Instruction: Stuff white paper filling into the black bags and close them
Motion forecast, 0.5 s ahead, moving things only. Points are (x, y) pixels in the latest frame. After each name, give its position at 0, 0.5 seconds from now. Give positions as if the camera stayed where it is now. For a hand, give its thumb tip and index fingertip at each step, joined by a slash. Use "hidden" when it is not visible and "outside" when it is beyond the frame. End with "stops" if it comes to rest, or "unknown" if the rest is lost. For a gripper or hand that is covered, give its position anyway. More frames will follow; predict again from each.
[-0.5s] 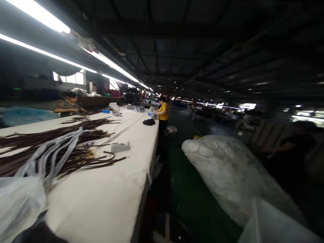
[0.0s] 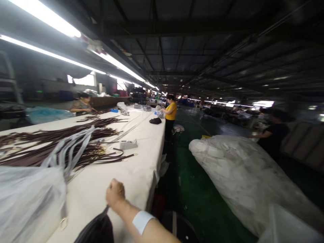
black zippered bag with handles: (96, 231) outside
right hand: (110, 189)/(109, 191) outside

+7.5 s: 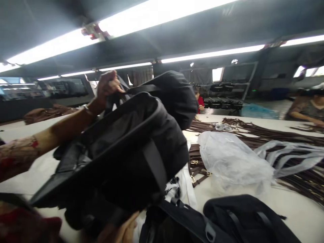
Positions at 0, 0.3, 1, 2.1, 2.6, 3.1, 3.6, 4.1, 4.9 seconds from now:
black bag with silver lining: (122, 162) (225, 215) (232, 214) outside outside outside outside outside outside
black bag with silver lining: hidden hidden hidden (193, 155) (245, 163) (202, 164) stops
left hand: (138, 100)/(142, 107) (190, 107)/(199, 109) (227, 147)/(228, 152) (292, 153)/(284, 157) (303, 197)/(302, 182) (296, 229)/(310, 213) (310, 242)/(319, 238) outside outside

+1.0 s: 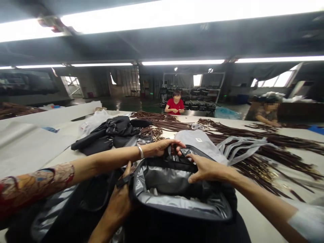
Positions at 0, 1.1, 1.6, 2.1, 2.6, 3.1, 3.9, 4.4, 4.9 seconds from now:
black bag with silver lining: (182, 196) (266, 232) (315, 229) outside (302, 239) outside outside outside (244, 237)
black bag with silver lining: hidden (312, 163) outside (317, 233) stops
black bag with silver lining: hidden (163, 152) (200, 154) (173, 159) stops
left hand: (183, 141)/(185, 146) (212, 141)/(211, 145) (230, 174)/(231, 164) (228, 199)/(237, 186) (232, 206)/(237, 201) (249, 198)/(239, 208) (244, 185)/(240, 203) (249, 189)/(233, 198) (234, 217)/(228, 234)
right hand: (190, 179)/(186, 155) (229, 145)/(230, 146) (320, 148)/(319, 153) (265, 186)/(265, 177) (242, 210)/(243, 202) (253, 206)/(250, 211) (239, 210)/(246, 212) (252, 195)/(275, 225) (255, 238)/outside

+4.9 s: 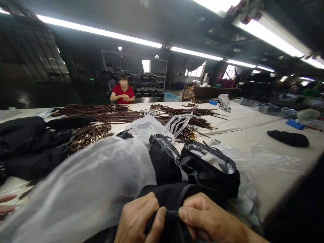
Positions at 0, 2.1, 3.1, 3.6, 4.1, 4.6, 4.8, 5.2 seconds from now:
black bag with silver lining: (172, 215) (137, 202) (214, 153) (238, 137) stops
black bag with silver lining: (210, 169) (210, 169) (210, 169) (210, 169) (211, 180) (228, 197) (226, 192) (218, 182)
right hand: (178, 212)/(197, 237) (181, 204)/(173, 183) unknown

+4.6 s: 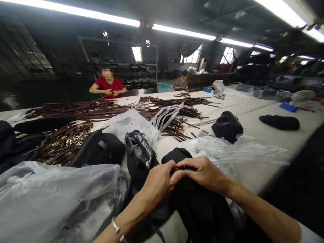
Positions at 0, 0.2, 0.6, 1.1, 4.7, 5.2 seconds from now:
black bag with silver lining: (200, 202) (199, 197) (195, 183) (184, 175) hidden hidden
black bag with silver lining: (141, 159) (141, 159) (141, 159) (141, 159) (141, 159) (149, 164)
left hand: (184, 172)/(177, 176) (177, 150)/(172, 155) (166, 138)/(165, 143) (162, 140)/(163, 142) (140, 178)/(136, 167) (127, 173)/(129, 166)
right hand: (179, 173)/(173, 168) (181, 157)/(178, 153) (174, 142)/(172, 141) (167, 144)/(165, 148) (153, 153)/(148, 148) (161, 168)/(160, 165)

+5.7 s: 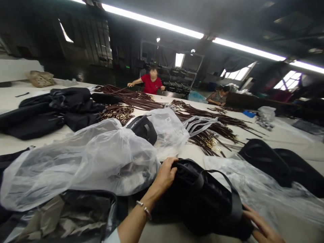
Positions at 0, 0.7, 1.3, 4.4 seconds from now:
black zippered bag with handles: (159, 211) hidden hidden (170, 213)
black bag with silver lining: (208, 199) (198, 206) (200, 198) hidden
left hand: (176, 169)/(180, 161) (178, 169)/(177, 170) (185, 163)/(181, 174) (165, 232)/(172, 207)
right hand: (248, 223)/(240, 212) (191, 181)/(187, 173) (189, 166)/(187, 168) unknown

